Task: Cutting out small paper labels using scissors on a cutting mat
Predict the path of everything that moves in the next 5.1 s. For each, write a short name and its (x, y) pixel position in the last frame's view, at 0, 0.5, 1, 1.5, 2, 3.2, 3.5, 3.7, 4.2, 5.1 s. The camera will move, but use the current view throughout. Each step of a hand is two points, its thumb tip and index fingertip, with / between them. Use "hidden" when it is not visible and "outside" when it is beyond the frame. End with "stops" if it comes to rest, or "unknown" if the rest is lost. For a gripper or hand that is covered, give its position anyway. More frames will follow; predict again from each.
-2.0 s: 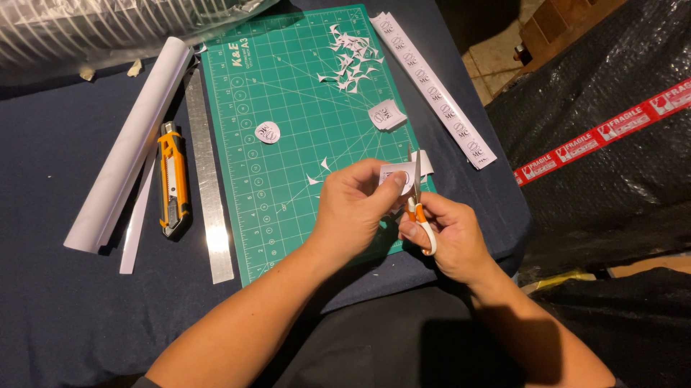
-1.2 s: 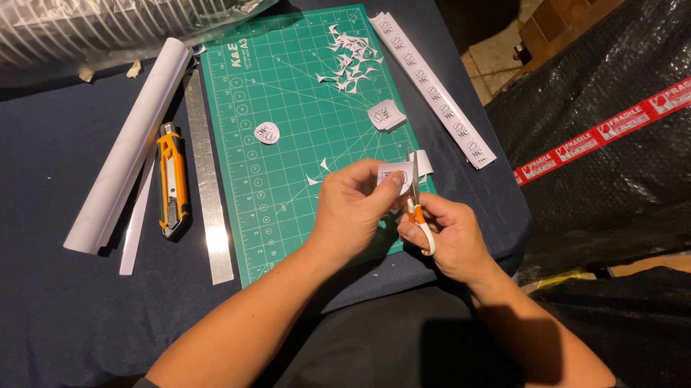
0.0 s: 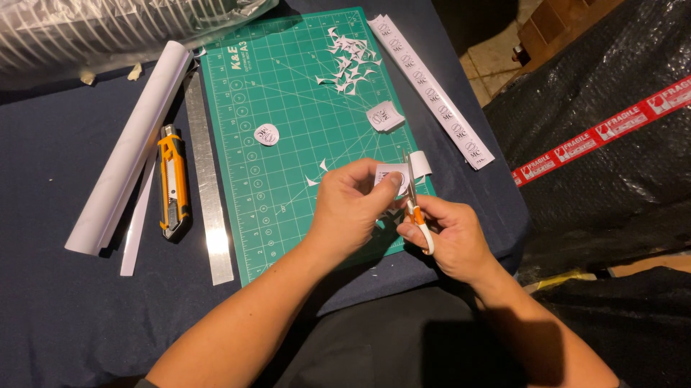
white printed paper label: (392, 179) (392, 179) (390, 177) (389, 179) (389, 178) (389, 184) (390, 185) (389, 185) (391, 190) (391, 197)
left hand: (402, 180)/(405, 182) (406, 180)/(405, 185) (402, 179)/(402, 185) (403, 179)/(403, 187) (403, 179)/(402, 187) (402, 185)/(402, 195) (404, 187)/(401, 197) (405, 187)/(403, 197) (408, 192)/(406, 201) (404, 203)/(401, 213)
right hand: (399, 228)/(398, 210) (400, 227)/(398, 212) (398, 228)/(397, 210) (398, 228)/(398, 212) (397, 230)/(397, 211) (400, 233)/(398, 215) (401, 234)/(400, 217) (402, 236)/(400, 217) (405, 238)/(401, 220) (408, 243)/(405, 224)

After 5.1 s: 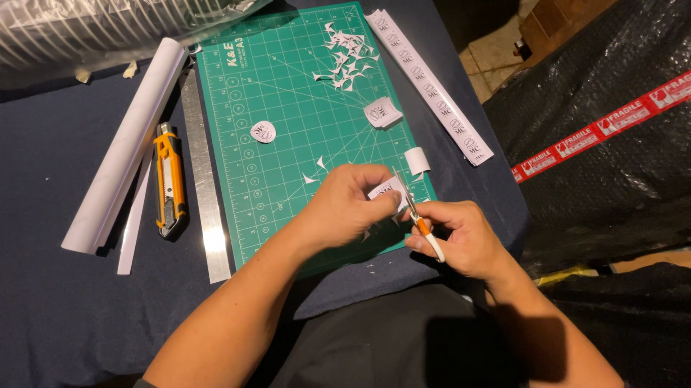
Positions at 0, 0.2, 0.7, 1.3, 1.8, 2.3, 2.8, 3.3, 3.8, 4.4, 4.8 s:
orange and white scissors: (418, 219) (418, 219) (425, 206) (422, 204) (414, 204) stops
white printed paper label: (389, 194) (388, 194) (381, 176) (380, 168) (387, 174) (388, 174) (386, 173) (387, 174) stops
left hand: (401, 201)/(399, 210) (399, 199)/(398, 207) (394, 179)/(397, 187) (389, 178)/(392, 174) (394, 182)/(396, 178) (396, 181)/(399, 189) (392, 178)/(395, 190) (393, 178)/(393, 196) (392, 179)/(394, 194) stops
right hand: (406, 240)/(403, 221) (407, 239)/(403, 220) (404, 224)/(403, 201) (403, 224)/(403, 199) (400, 221)/(392, 208) (394, 226)/(390, 207) (391, 223)/(391, 209) (392, 220)/(393, 209) (394, 220)/(394, 206) (398, 223)/(396, 205) (399, 226)/(397, 206)

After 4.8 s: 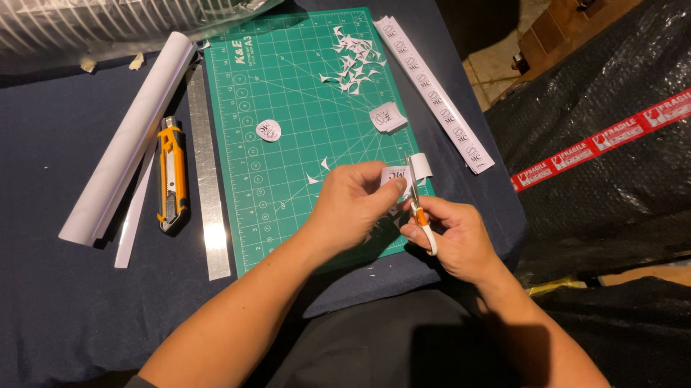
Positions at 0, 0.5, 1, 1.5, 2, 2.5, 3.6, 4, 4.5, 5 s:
orange and white scissors: (419, 210) (420, 211) (422, 219) (422, 221) (421, 222) (420, 219) (421, 223) (422, 225) (443, 192) (444, 180)
white printed paper label: (397, 181) (396, 182) (396, 190) (397, 196) (397, 198) (398, 190) (394, 196) (393, 198) (400, 204) (403, 184)
left hand: (402, 185)/(405, 194) (404, 185)/(404, 195) (397, 197)/(395, 209) (405, 209)/(403, 219) (405, 212)/(402, 222) (409, 192)/(410, 203) (396, 202)/(395, 212) (395, 202)/(394, 213) (399, 214)/(401, 217) (400, 185)/(403, 187)
right hand: (403, 229)/(402, 209) (403, 232)/(403, 212) (409, 242)/(407, 222) (409, 244)/(406, 223) (409, 245)/(406, 226) (404, 240)/(403, 220) (410, 245)/(406, 225) (411, 248)/(406, 227) (413, 211)/(421, 183) (408, 193)/(417, 171)

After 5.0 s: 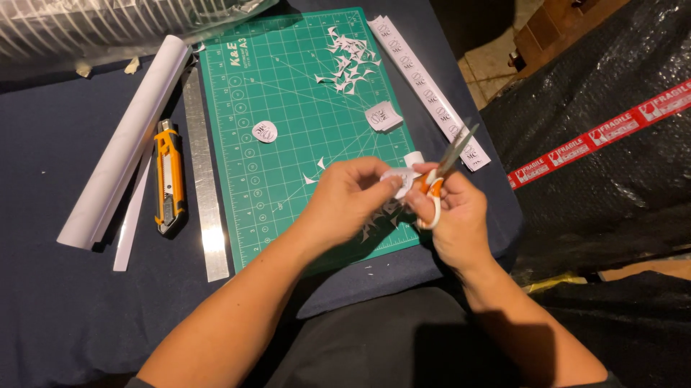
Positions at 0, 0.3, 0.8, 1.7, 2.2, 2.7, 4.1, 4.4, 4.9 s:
orange and white scissors: (438, 178) (410, 207) (415, 206) (415, 206) (413, 207) stops
white printed paper label: (398, 182) (391, 170) (395, 179) (395, 179) (392, 175) (392, 175) (387, 180) stops
right hand: (404, 191)/(412, 169) (388, 226)/(392, 215) (395, 224)/(396, 214) stops

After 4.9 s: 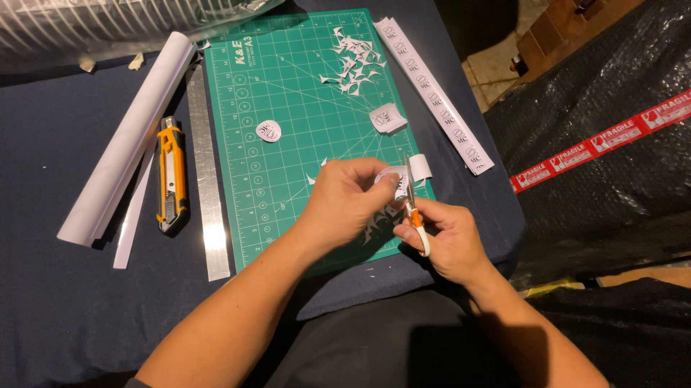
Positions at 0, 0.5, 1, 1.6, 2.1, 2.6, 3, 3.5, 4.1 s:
orange and white scissors: (413, 211) (415, 215) (416, 217) (416, 220) (417, 224) (419, 226) (419, 214) stops
white printed paper label: (392, 182) (390, 185) (391, 191) (390, 196) (389, 200) (389, 203) (397, 185) (394, 188) (394, 190)
left hand: (396, 180)/(405, 186) (392, 182)/(399, 191) (392, 191)/(400, 198) (395, 199)/(400, 208) (389, 203)/(392, 213) (389, 204)/(393, 216) (396, 181)/(398, 192) (399, 183)/(402, 191) (398, 181)/(393, 201)
right hand: (397, 229)/(398, 212) (396, 234)/(399, 214) (399, 239)/(400, 218) (403, 241)/(402, 218) (405, 246)/(402, 222) (407, 249)/(402, 226) (402, 236)/(402, 215) stops

